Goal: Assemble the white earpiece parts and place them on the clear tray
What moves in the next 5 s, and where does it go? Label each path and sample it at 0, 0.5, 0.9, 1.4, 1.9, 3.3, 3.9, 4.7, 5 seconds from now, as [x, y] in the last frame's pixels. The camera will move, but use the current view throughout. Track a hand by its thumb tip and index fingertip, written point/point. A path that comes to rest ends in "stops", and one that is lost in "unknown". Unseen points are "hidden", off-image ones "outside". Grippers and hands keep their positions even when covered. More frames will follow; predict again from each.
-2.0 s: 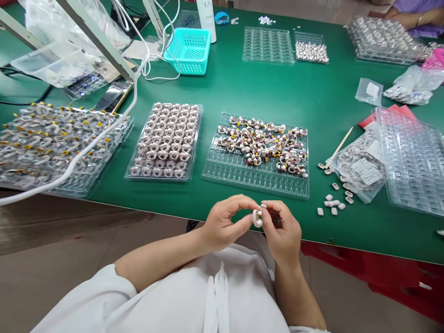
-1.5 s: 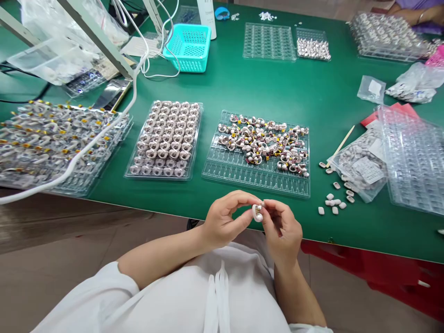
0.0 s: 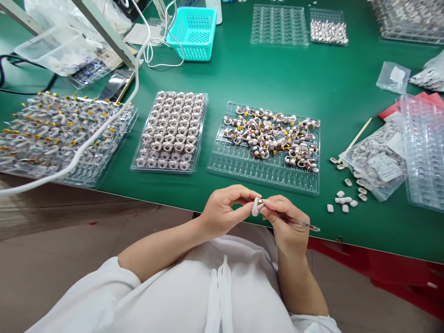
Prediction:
white clip earpiece: [257, 206] [258, 206] [257, 207] [259, 210] [262, 211] [268, 224] [262, 220] [214, 192] [132, 145]
metal tweezers: [295, 220] [295, 220] [294, 217] [289, 211] [290, 213] [291, 245] [287, 242] [246, 224] [262, 219]
left hand: [257, 206]/[261, 202] [256, 204]/[263, 200] [256, 205]/[264, 200] [253, 206]/[266, 202] [256, 210]/[270, 203] [265, 241]/[279, 201] [258, 228]/[271, 200] [209, 188]/[209, 189] [132, 145]/[137, 146]
right hand: [263, 210]/[265, 207] [262, 210]/[264, 206] [262, 209]/[265, 204] [261, 211]/[262, 203] [263, 210]/[261, 205] [260, 221]/[255, 218] [255, 218]/[251, 217] [242, 211]/[238, 195] [251, 209]/[246, 196]

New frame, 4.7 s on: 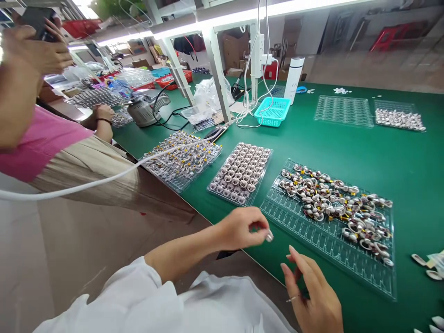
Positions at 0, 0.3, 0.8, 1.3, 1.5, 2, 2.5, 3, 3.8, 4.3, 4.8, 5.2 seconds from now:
white clip earpiece: [268, 236] [217, 175] [221, 176] stops
white clip earpiece: hidden hidden hidden hidden hidden [307, 205] [317, 270] [313, 276] [314, 277] [310, 277] [309, 276] [310, 269]
metal tweezers: [295, 289] [313, 292] [307, 295] [313, 299] [309, 304] [329, 322] [356, 314] [350, 315] [349, 311] [346, 304] [336, 305] [328, 300]
left hand: [265, 230]/[265, 231] [217, 175]/[219, 176] [217, 177]/[219, 177] [248, 197]/[253, 196] [292, 210]/[297, 208] [312, 209]/[310, 209] [320, 263]/[313, 267] [318, 269]/[310, 274] [317, 286]/[311, 271] [310, 273]/[310, 267] [306, 268]/[318, 269] [307, 268]/[320, 266]
right hand: [290, 270]/[291, 250] [300, 273]/[298, 255] [297, 274]/[291, 262] [302, 276]/[296, 265] [300, 279]/[294, 268] [315, 290]/[310, 278] [335, 293]/[330, 280] [331, 289]/[325, 271] [327, 286]/[324, 277] [319, 281]/[312, 280] [318, 282]/[313, 277] [314, 277]/[313, 271]

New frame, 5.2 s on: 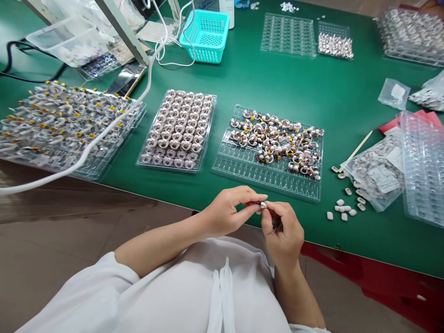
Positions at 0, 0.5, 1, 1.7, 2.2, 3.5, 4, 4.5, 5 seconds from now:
white clip earpiece: [262, 206] [261, 206] [264, 205] [265, 204] [265, 205] [262, 206] [254, 222] [251, 223] [261, 214]
metal tweezers: [276, 223] [275, 225] [277, 226] [278, 229] [278, 228] [276, 233] [288, 246] [287, 246] [290, 239]
left hand: [259, 206]/[270, 200] [257, 205]/[268, 201] [261, 207]/[269, 200] [265, 206]/[267, 198] [267, 210]/[265, 203] [263, 211]/[264, 204] [257, 229]/[255, 213] [253, 230]/[249, 216] [264, 220]/[259, 213]
right hand: [266, 211]/[265, 206] [263, 213]/[263, 207] [266, 212]/[266, 210] [267, 212]/[267, 210] [267, 212]/[266, 208] [265, 213]/[262, 209] [260, 226]/[255, 221] [256, 227]/[251, 223] [265, 219]/[263, 211]

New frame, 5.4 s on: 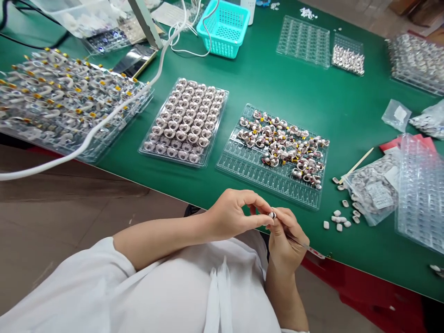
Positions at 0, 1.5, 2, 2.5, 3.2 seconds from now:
white clip earpiece: [272, 216] [263, 218] [258, 224] [256, 224] [246, 213]
metal tweezers: [302, 244] [285, 247] [288, 249] [287, 248] [266, 235]
left hand: [272, 221]/[270, 217] [266, 221]/[266, 220] [262, 231]/[256, 218] [261, 229]/[251, 218] [249, 219]/[253, 207]
right hand: [272, 219]/[274, 214] [267, 223]/[265, 216] [263, 230]/[261, 224] [260, 228]/[257, 223] [252, 219]/[251, 209]

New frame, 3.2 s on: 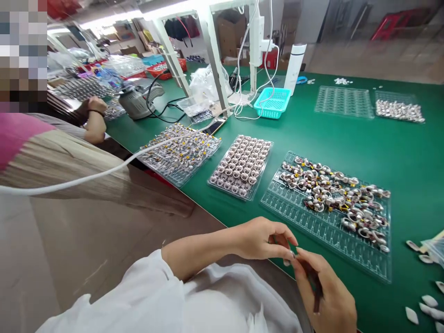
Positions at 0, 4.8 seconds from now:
white clip earpiece: [291, 255] [252, 188]
metal tweezers: [315, 289] [354, 310]
left hand: [295, 262]/[298, 251] [277, 266]/[265, 265]
right hand: [297, 265]/[296, 252] [325, 276]/[327, 272]

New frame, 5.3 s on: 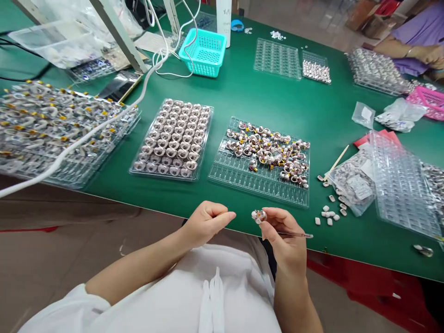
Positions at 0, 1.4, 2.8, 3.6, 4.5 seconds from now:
white clip earpiece: [259, 216] [253, 215] [255, 213] [249, 219] [247, 227]
metal tweezers: [291, 234] [278, 228] [276, 235] [276, 235] [281, 243]
left hand: [236, 214]/[210, 226] [253, 216]/[259, 209] [253, 215]/[261, 210] [254, 223]/[252, 212] [251, 232]/[249, 222]
right hand: [262, 222]/[263, 212] [259, 217]/[256, 214] [257, 219]/[258, 211] [254, 225]/[251, 219] [251, 230]/[249, 228]

